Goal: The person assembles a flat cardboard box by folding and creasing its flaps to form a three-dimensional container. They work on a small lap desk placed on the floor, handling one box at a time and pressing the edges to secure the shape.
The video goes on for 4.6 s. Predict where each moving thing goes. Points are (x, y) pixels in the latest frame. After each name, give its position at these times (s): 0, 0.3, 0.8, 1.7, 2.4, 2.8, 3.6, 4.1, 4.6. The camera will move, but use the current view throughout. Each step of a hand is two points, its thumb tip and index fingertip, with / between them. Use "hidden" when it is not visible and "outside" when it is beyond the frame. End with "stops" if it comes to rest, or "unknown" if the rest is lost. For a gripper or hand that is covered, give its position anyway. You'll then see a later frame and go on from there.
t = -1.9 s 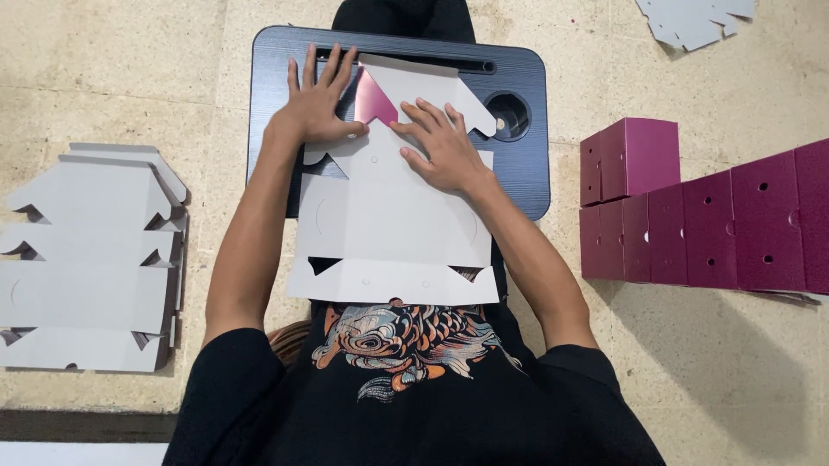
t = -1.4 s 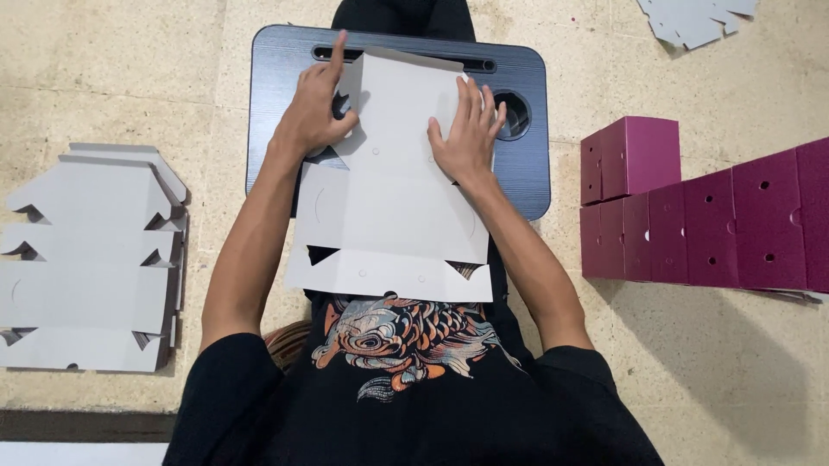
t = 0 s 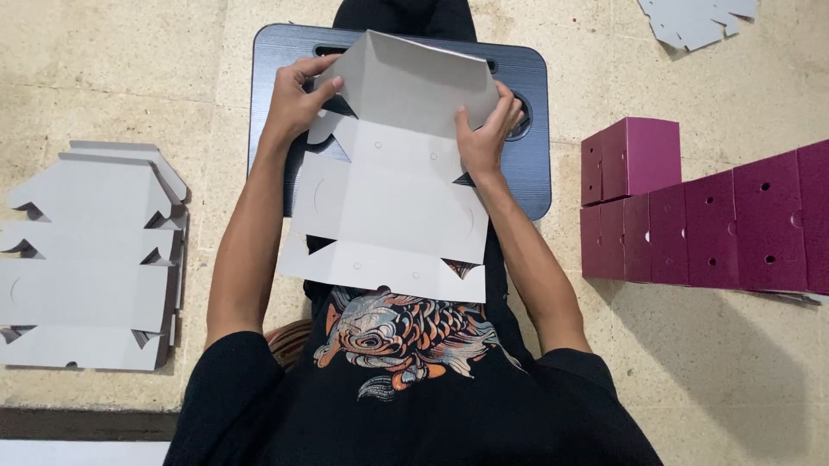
left hand: (341, 81)/(342, 55) (341, 83)/(343, 74) (348, 97)/(347, 93) (352, 99)/(358, 77) (364, 120)/(364, 88) (364, 119)/(364, 88) (405, 172)/(412, 154) (416, 190)/(441, 170) (416, 193)/(442, 176)
right hand: (463, 109)/(492, 85) (484, 121)/(491, 108) (490, 119)/(479, 117) (482, 139)/(459, 131) (461, 129)/(447, 112) (453, 113)/(447, 104) (448, 111)/(454, 97) stops

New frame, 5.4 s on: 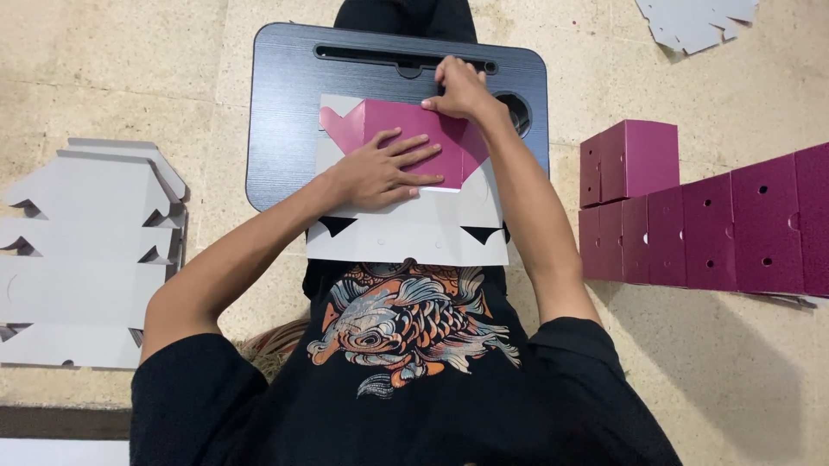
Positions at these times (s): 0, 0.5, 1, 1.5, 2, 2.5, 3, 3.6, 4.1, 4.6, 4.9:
left hand: (419, 193)/(445, 179) (417, 204)/(444, 182) (417, 206)/(441, 181) (417, 207)/(444, 181) (419, 205)/(442, 179) (420, 205)/(444, 178) (420, 204)/(445, 177) (419, 205)/(443, 180) (421, 206)/(445, 178) (416, 213)/(443, 185) (417, 214)/(444, 185)
right hand: (421, 105)/(438, 83) (387, 101)/(412, 71) (368, 97)/(393, 70) (359, 97)/(383, 74) (381, 101)/(399, 75) (446, 107)/(463, 87) (458, 108)/(473, 91) (420, 105)/(440, 74) (400, 101)/(418, 74) (408, 105)/(428, 85) (406, 105)/(427, 83)

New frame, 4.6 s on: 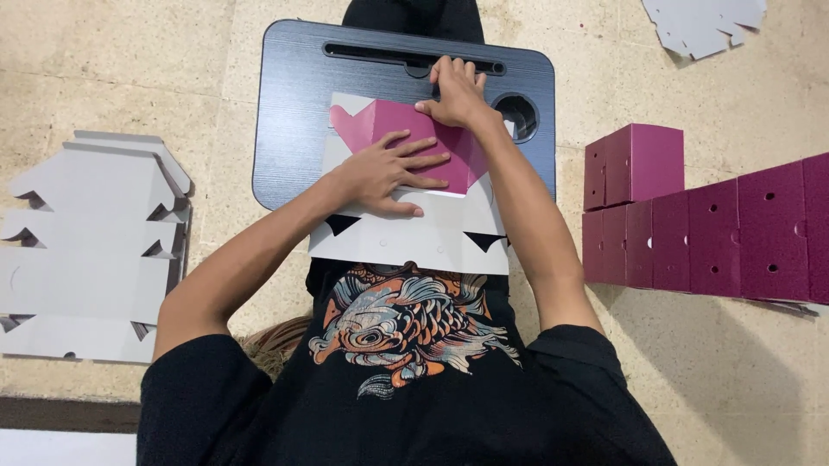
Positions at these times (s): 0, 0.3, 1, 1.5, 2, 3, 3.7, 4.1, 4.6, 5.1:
right hand: (415, 105)/(435, 85) (413, 105)/(434, 83) (415, 104)/(432, 83) (415, 102)/(433, 84) (384, 99)/(402, 77) (370, 95)/(389, 80) (451, 107)/(467, 92) (470, 110)/(472, 96) (464, 112)/(468, 95) (402, 100)/(415, 80)

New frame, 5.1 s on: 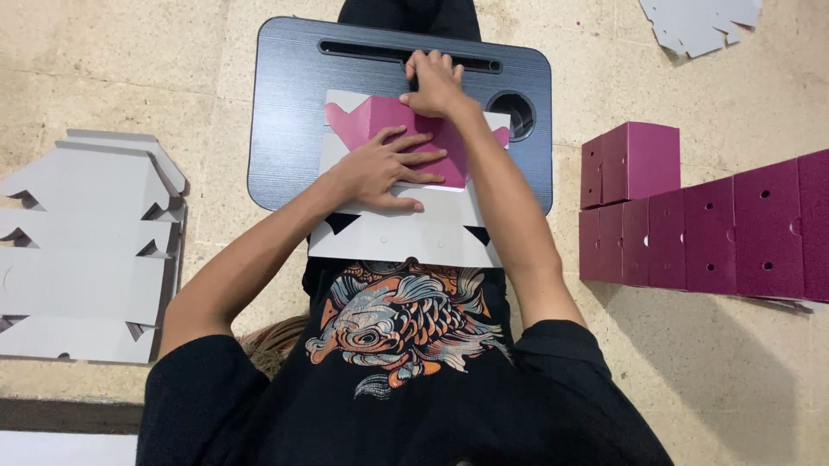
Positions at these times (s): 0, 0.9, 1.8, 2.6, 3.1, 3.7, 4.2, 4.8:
left hand: (422, 208)/(446, 180) (421, 211)/(445, 180) (427, 207)/(437, 161) (424, 197)/(431, 133) (422, 192)/(432, 130) (422, 196)/(434, 129) (424, 194)/(437, 128) (437, 130)/(436, 105)
right hand: (399, 98)/(411, 79) (367, 94)/(386, 79) (450, 136)/(443, 126) (442, 196)/(452, 129) (465, 152)/(478, 130) (483, 182)/(487, 156) (507, 176)/(505, 157) (474, 143)/(491, 114)

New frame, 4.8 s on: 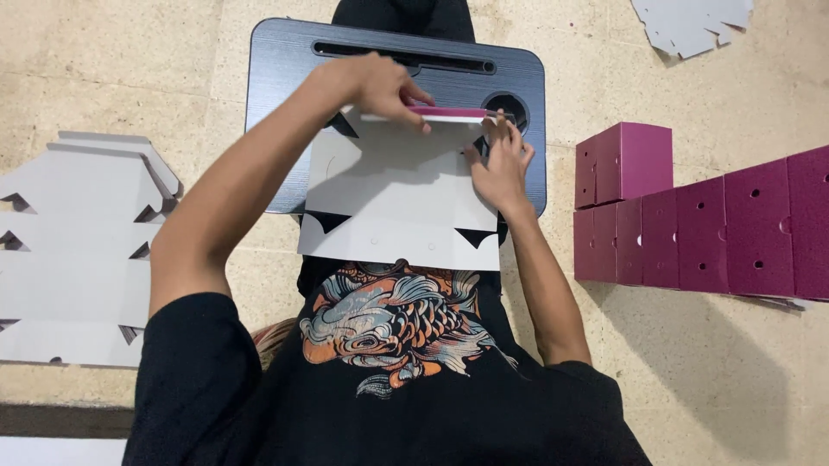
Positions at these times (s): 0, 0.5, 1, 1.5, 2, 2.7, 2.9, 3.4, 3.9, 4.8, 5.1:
white and magenta cardboard box blank: (404, 168) (405, 145) (408, 144) stops
left hand: (431, 129)/(430, 105) (422, 73)/(474, 46) (449, 161)/(460, 139) (448, 158)/(460, 135) (444, 131)/(453, 98) (433, 125)/(438, 107) (437, 129)/(445, 102) (437, 132)/(450, 102) (437, 138)/(449, 106) (439, 132)/(444, 96) (441, 127)/(448, 93)
right hand: (469, 142)/(485, 113) (460, 142)/(483, 115) (463, 145)/(504, 108) (460, 152)/(480, 123) (451, 153)/(459, 122) (456, 148)/(453, 154) (453, 148)/(457, 156) (453, 136)/(476, 126) (452, 115)/(490, 90) (447, 137)/(485, 80) (448, 136)/(491, 78)

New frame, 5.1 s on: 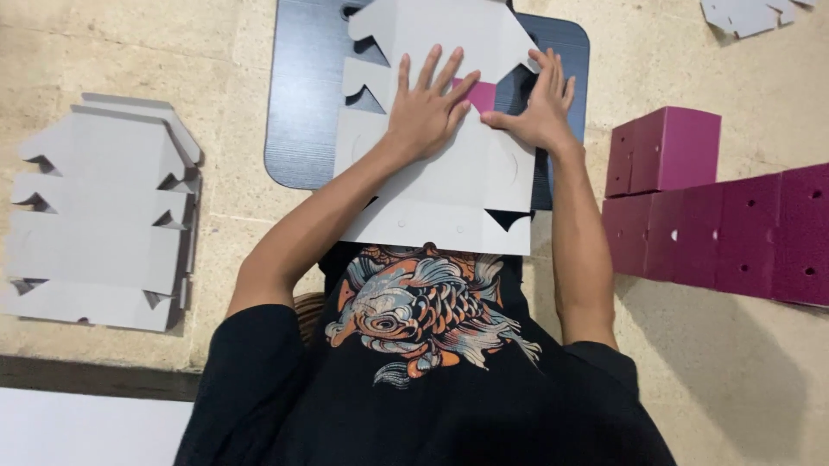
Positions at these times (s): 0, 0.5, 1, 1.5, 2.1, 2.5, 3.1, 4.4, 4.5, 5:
left hand: (471, 106)/(480, 68) (472, 112)/(479, 71) (471, 110)/(477, 71) (472, 110)/(478, 71) (471, 109)/(478, 70) (472, 110)/(480, 74) (469, 105)/(480, 72) (471, 105)/(479, 69) (472, 105)/(479, 70) (460, 89)/(460, 54)
right hand: (479, 115)/(528, 52) (485, 81)/(524, 47) (473, 117)/(521, 43) (483, 76)/(527, 33) (476, 122)/(526, 57) (479, 100)/(529, 47) (486, 79)/(521, 44) (488, 94)/(517, 44) (487, 108)/(515, 45) (460, 135)/(465, 115)

